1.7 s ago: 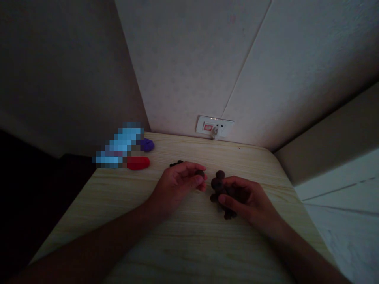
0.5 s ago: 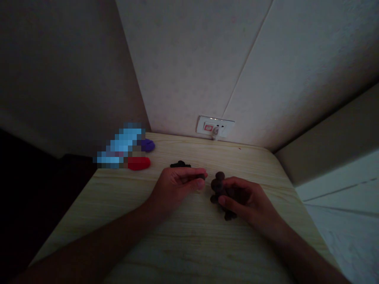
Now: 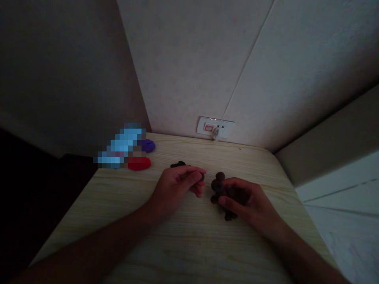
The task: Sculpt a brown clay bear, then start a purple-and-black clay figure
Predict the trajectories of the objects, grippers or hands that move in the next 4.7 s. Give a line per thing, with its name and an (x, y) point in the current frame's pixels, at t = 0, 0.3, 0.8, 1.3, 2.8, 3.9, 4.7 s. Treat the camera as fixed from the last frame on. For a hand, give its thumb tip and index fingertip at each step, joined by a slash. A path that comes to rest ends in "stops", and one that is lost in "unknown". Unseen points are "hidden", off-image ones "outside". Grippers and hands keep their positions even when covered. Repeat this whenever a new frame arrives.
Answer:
small brown clay ear piece: (200, 177) (200, 175) (200, 177) (203, 178) (207, 182) stops
left hand: (204, 172)/(206, 173) (206, 175)/(206, 174) (208, 183)/(204, 171) (207, 176)/(206, 174) (210, 185)/(210, 180) (211, 188)/(211, 182) (211, 189)/(214, 183)

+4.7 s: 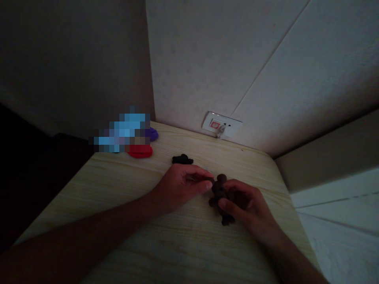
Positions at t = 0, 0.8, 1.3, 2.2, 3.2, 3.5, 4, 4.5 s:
left hand: (213, 185)/(215, 180) (213, 186)/(216, 180) (213, 186)/(216, 172) (213, 185)/(216, 182) (209, 186)/(215, 180) (211, 187)/(216, 180) (211, 187)/(214, 185) (212, 189)/(214, 185)
right hand: (218, 202)/(217, 193) (218, 202)/(217, 192) (221, 199)/(217, 189) (219, 203)/(217, 193) (220, 202)/(217, 192) (219, 203)/(216, 193) (217, 207)/(215, 195) (217, 210)/(216, 196)

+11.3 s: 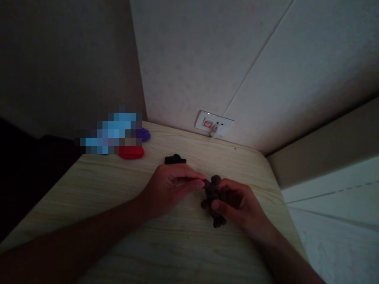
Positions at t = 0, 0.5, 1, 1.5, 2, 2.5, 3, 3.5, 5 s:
left hand: (204, 184)/(208, 179) (206, 188)/(208, 180) (202, 182)/(208, 176) (205, 184)/(205, 180) (204, 183)/(203, 178) (205, 185)/(205, 180) (205, 187)/(206, 181) (205, 187)/(208, 180) (201, 178)/(205, 172)
right hand: (210, 209)/(212, 197) (210, 206)/(210, 195) (210, 205)/(211, 194) (209, 206)/(211, 196) (212, 198)/(210, 191) stops

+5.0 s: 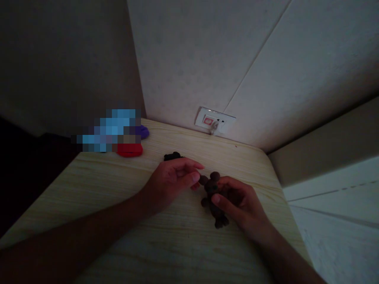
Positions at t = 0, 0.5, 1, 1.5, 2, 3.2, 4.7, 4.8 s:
left hand: (201, 177)/(205, 170) (206, 183)/(210, 177) (204, 185)/(207, 182) (204, 185)/(203, 184) (204, 185)/(205, 184) (204, 189)/(205, 186) (206, 190)/(209, 183) (205, 190)/(210, 183)

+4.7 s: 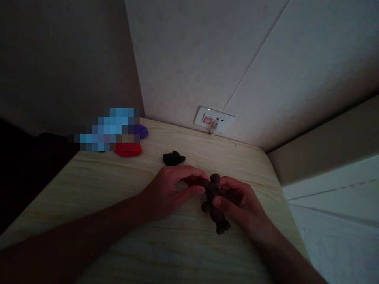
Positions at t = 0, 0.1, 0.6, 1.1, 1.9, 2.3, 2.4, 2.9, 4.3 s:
left hand: (205, 190)/(209, 183) (205, 190)/(209, 182) (205, 186)/(207, 183) (205, 187)/(207, 184) (206, 188)/(208, 184) (203, 189)/(204, 187) (203, 189)/(204, 187) (205, 187)/(205, 183) (203, 186)/(197, 192)
right hand: (213, 200)/(212, 196) (213, 201)/(212, 195) (209, 202)/(209, 195) (209, 202)/(208, 195) (209, 200)/(208, 193) (207, 202)/(206, 195) (207, 203)/(206, 195) (208, 202)/(206, 193) (203, 207)/(203, 199)

